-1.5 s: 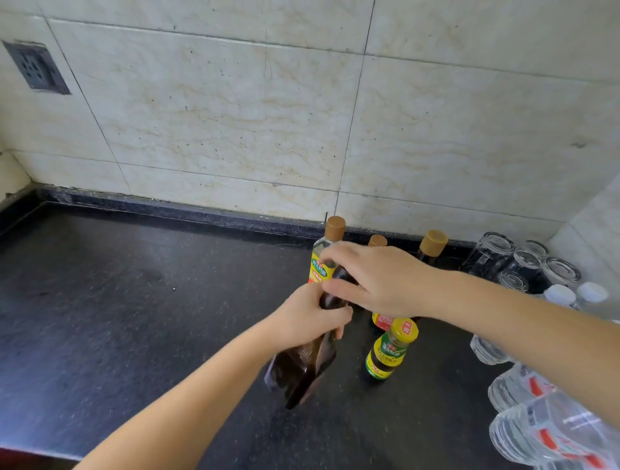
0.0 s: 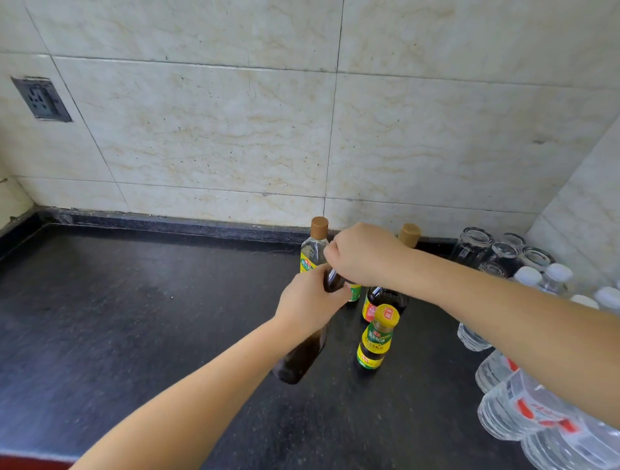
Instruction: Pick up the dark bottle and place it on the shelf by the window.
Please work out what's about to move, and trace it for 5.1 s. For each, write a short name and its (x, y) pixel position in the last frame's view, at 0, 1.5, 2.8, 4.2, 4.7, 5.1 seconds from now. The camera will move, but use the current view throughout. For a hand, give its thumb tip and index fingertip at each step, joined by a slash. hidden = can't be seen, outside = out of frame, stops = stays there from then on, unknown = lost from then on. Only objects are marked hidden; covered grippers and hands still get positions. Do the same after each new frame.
dark brown bottle with black cap: (306, 343) (306, 312) outside outside outside outside
left hand: (348, 284)/(346, 290) (323, 252)/(325, 257) outside outside outside outside
right hand: (325, 239)/(349, 260) (303, 344)/(292, 297) outside outside outside outside

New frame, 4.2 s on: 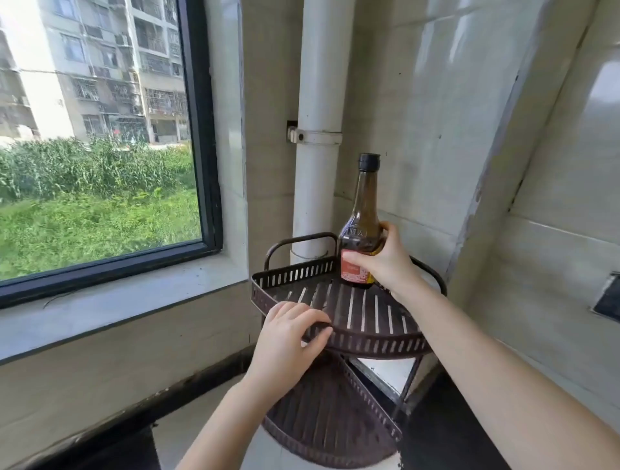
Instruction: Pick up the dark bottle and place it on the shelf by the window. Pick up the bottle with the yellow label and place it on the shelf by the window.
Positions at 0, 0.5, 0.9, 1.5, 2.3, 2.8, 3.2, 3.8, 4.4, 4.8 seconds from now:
left hand: (330, 328)/(329, 324) (326, 324)/(327, 326) (326, 323)/(328, 324) outside unknown
right hand: (342, 254)/(371, 225) (333, 257)/(364, 241) (349, 250)/(385, 223) outside unknown

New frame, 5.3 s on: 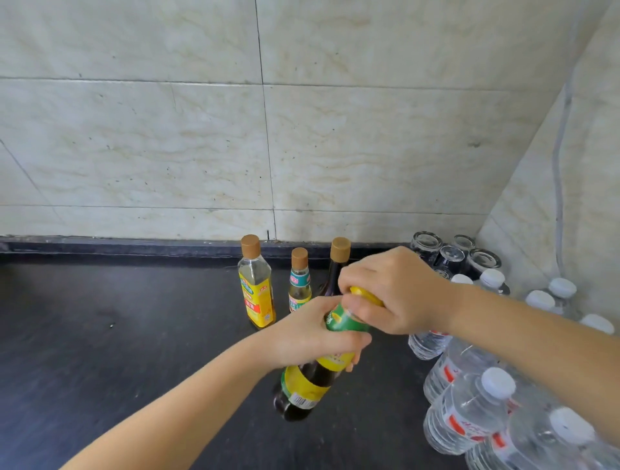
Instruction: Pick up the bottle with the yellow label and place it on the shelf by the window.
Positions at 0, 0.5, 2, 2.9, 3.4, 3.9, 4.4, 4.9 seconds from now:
slim bottle with yellow cap and yellow-green label: (323, 360) (325, 366) (216, 406) outside outside outside outside outside
left hand: (369, 338)/(361, 344) (360, 325)/(359, 325) outside outside outside outside outside outside
right hand: (337, 292)/(346, 293) (329, 291)/(324, 280) (199, 465)/(207, 424) outside outside outside outside outside

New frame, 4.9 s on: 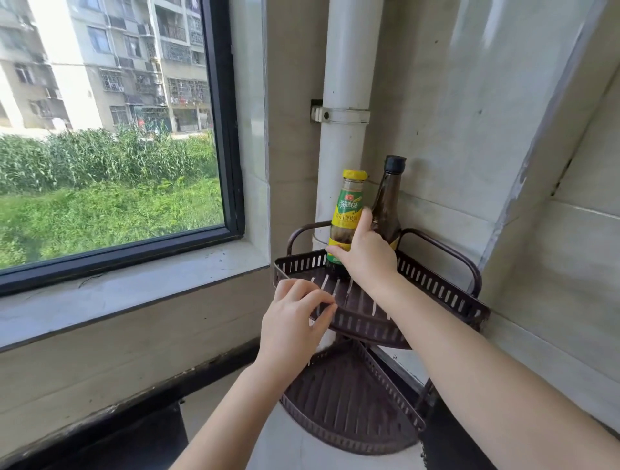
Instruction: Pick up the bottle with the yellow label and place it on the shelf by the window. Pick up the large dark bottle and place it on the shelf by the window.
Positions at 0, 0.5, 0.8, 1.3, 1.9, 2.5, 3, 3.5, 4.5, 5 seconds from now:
left hand: (332, 304)/(331, 304) (333, 304)/(333, 293) (334, 419)/(338, 387) outside outside unknown
right hand: (328, 243)/(367, 206) (336, 246)/(377, 212) (420, 358)/(419, 328) outside unknown

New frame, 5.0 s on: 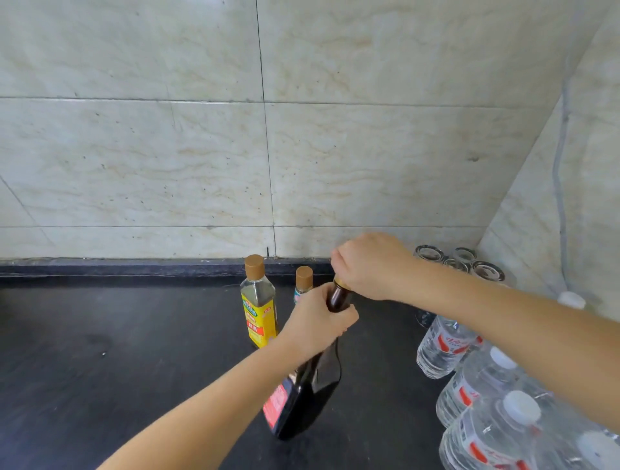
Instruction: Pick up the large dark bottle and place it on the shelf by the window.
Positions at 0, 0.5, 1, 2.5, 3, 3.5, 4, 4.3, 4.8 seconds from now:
large dark bottle with tan cap and red label: (311, 373) (324, 360) (321, 358) (357, 317) (305, 336) outside hidden outside outside
left hand: (354, 307)/(347, 311) (363, 292)/(359, 302) (362, 295)/(358, 301) (391, 248)/(379, 261) (246, 351)/(242, 332) outside unknown
right hand: (328, 252)/(346, 267) (331, 232)/(351, 244) (335, 235)/(359, 250) (333, 355)/(381, 288) (285, 405)/(309, 315) outside unknown

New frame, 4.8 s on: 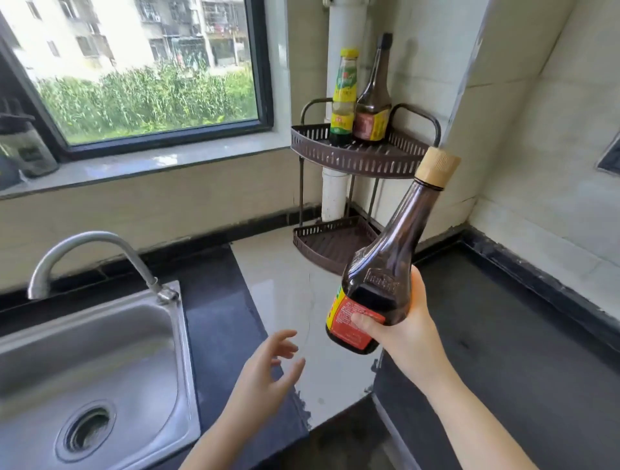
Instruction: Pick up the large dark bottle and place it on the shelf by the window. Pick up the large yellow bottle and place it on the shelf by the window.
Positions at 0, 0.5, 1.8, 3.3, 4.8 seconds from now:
large dark bottle with tan cap and red label: (383, 269) (399, 52) (396, 87) (416, 130) hidden
left hand: (303, 361)/(302, 337) (335, 187)/(336, 164) (350, 172)/(353, 153) (465, 466)/(489, 454) unknown
right hand: (349, 318)/(386, 257) (377, 113)/(415, 70) (396, 131)/(420, 84) outside unknown

